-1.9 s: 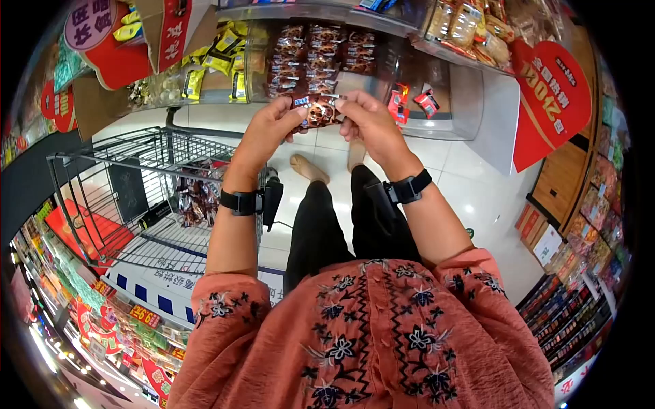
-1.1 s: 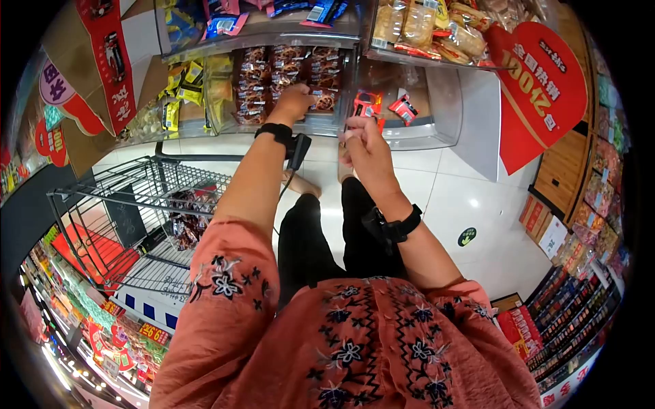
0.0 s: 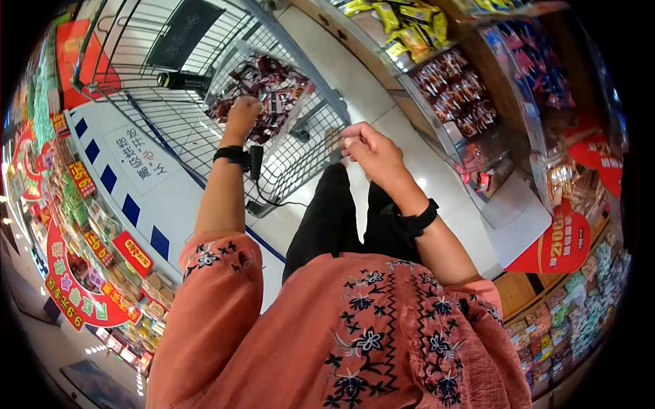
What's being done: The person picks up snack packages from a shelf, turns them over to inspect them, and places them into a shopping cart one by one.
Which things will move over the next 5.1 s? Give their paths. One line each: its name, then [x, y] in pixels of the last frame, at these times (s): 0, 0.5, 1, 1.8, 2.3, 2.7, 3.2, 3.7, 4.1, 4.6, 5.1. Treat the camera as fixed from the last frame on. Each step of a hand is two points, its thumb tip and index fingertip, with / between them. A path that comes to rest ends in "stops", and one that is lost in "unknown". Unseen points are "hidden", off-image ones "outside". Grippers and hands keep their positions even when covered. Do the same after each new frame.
brown cookie packet: hidden hidden hidden [336, 96] [446, 126] [486, 139] [474, 134] [470, 130] stops
left hand: [259, 104]/[255, 103] [280, 105]/[262, 103] [280, 99]/[274, 99] [308, 80]/[313, 87] [442, 104]/[429, 116] [486, 152]/[477, 146] [468, 130]/[474, 123] [473, 122]/[475, 117] [404, 63]/[398, 52] [261, 106]/[254, 103] [267, 108]/[256, 107]
right hand: [347, 143]/[344, 138] [301, 132]/[302, 129] [300, 125]/[297, 124] [357, 100]/[342, 102] [465, 139]/[443, 133] [487, 157]/[476, 145] [487, 168]/[479, 160] [490, 173]/[480, 165] [473, 152]/[460, 148] [354, 126]/[342, 130] [309, 119]/[303, 124]

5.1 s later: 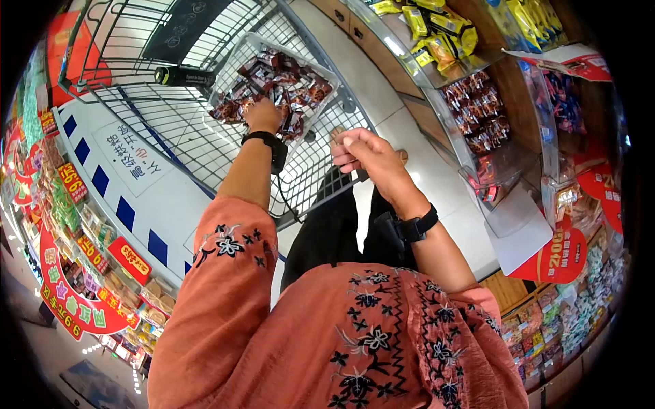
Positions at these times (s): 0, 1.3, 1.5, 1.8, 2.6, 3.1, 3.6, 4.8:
brown cookie packet: hidden [476, 154] [497, 165] [526, 171] [521, 176] [514, 173] [490, 157] [489, 148]
left hand: [280, 111]/[268, 108] [457, 132]/[448, 126] [483, 139]/[471, 131] [518, 170]/[509, 150] [518, 158]/[513, 158] [514, 153]/[506, 149] [487, 144]/[487, 140] [279, 104]/[273, 101]
right hand: [348, 139]/[338, 142] [482, 157]/[462, 145] [498, 168]/[484, 154] [503, 184]/[519, 168] [520, 182]/[514, 175] [511, 179]/[507, 174] [505, 194]/[501, 185] [391, 167]/[378, 164]

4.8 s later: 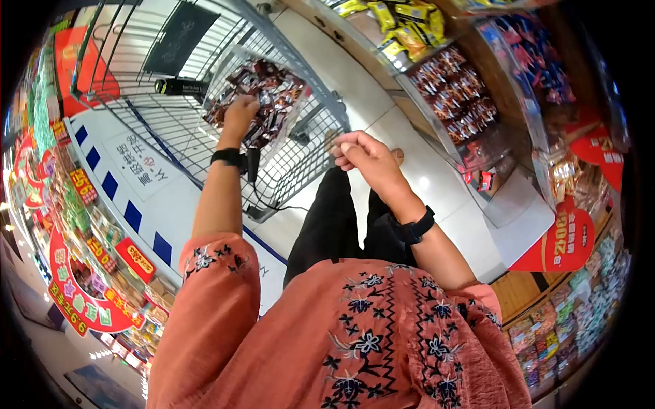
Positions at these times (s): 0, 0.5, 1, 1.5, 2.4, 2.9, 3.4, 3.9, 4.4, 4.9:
brown cookie packet: hidden hidden [270, 84] [317, 107] [463, 131] [466, 141] [470, 128] stops
left hand: [258, 104]/[254, 102] [291, 98]/[282, 90] [268, 86]/[271, 86] [298, 99]/[303, 94] [462, 127]/[457, 118] [463, 140]/[468, 128] [389, 64]/[382, 63] [224, 85]/[218, 84] [254, 110]/[235, 107] [218, 99]/[234, 90]
right hand: [346, 144]/[337, 144] [301, 128]/[297, 130] [298, 116]/[294, 116] [337, 93]/[331, 93] [474, 150]/[465, 144] [484, 177]/[477, 170] [475, 158]/[465, 154] [350, 133]/[340, 134] [284, 125]/[282, 126] [258, 93]/[262, 91]

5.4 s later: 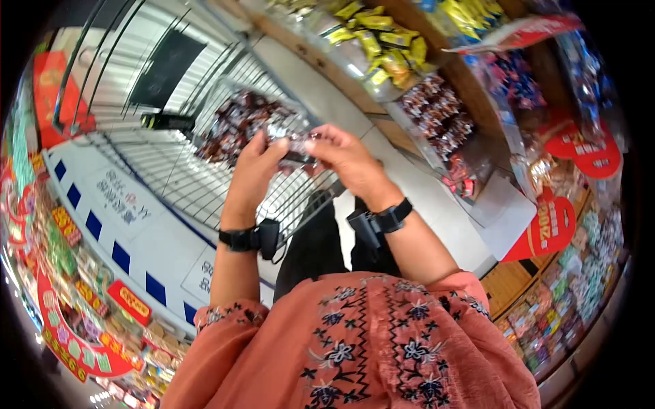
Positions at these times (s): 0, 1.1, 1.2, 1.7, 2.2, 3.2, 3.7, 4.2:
brown cookie packet: [293, 144] [475, 149] [477, 153] [468, 144] [464, 144] hidden hidden hidden
left hand: [286, 138]/[289, 133] [472, 131]/[465, 123] [478, 134]/[473, 136] [465, 128]/[460, 131] [461, 137]/[462, 129] [443, 129]/[443, 115] [235, 128]/[227, 128] [247, 129]/[235, 118]
right hand: [309, 143]/[305, 139] [496, 142]/[471, 131] [497, 144]/[472, 135] [482, 151]/[468, 148] [474, 149]/[465, 143] [444, 159]/[435, 153] [354, 153]/[344, 154] [308, 156]/[302, 157]

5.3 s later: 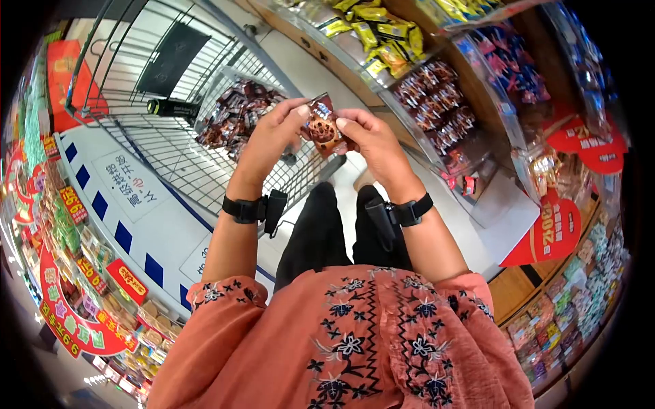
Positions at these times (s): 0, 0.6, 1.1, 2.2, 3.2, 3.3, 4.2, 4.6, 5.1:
brown cookie packet: [324, 126] [419, 112] [446, 110] [466, 102] hidden hidden hidden hidden hidden
brown cookie packet: hidden hidden hidden hidden hidden hidden [267, 136] [310, 131] [372, 121]
left hand: [305, 110]/[312, 109] [414, 121]/[410, 111] [439, 113]/[429, 107] [318, 105]/[318, 103] [263, 111]/[254, 103] [261, 109]/[253, 103] [247, 131]/[256, 132] [287, 128]/[295, 92] [355, 107]/[352, 110]
right hand: [344, 120]/[334, 117] [430, 125]/[423, 119] [453, 118]/[448, 112] [461, 104]/[465, 99] [313, 133]/[307, 131] [309, 135]/[303, 133] [276, 134]/[277, 131] [337, 134]/[326, 143] [409, 115]/[384, 121]

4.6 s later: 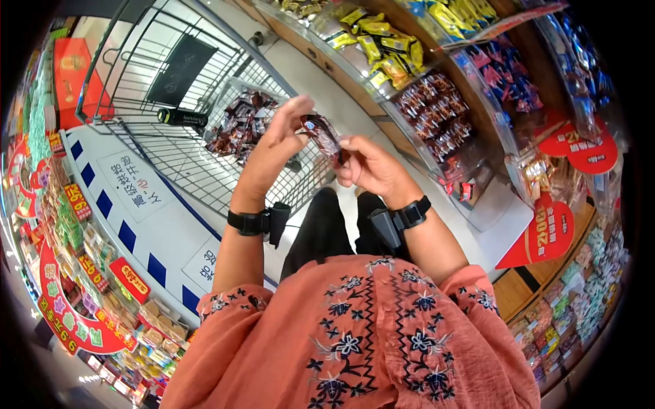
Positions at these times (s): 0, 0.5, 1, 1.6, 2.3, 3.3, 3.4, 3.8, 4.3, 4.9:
brown cookie packet: [322, 137] [375, 129] [416, 122] [469, 113] hidden hidden hidden hidden hidden hidden
brown cookie packet: hidden hidden hidden hidden hidden hidden hidden [209, 139] [282, 137] [321, 132]
left hand: [303, 133]/[310, 102] [362, 116]/[358, 120] [413, 126]/[403, 125] [468, 122]/[470, 115] [468, 127]/[470, 117] [227, 127]/[219, 120] [229, 127]/[222, 122] [234, 130]/[223, 126] [272, 152]/[267, 130] [304, 126]/[308, 123]
right hand: [345, 140]/[335, 148] [409, 125]/[386, 129] [431, 138]/[424, 135] [459, 173]/[452, 168] [450, 172]/[442, 167] [293, 150]/[291, 154] [290, 150]/[288, 154] [282, 148]/[280, 151] [283, 129]/[280, 121] [340, 128]/[332, 116]

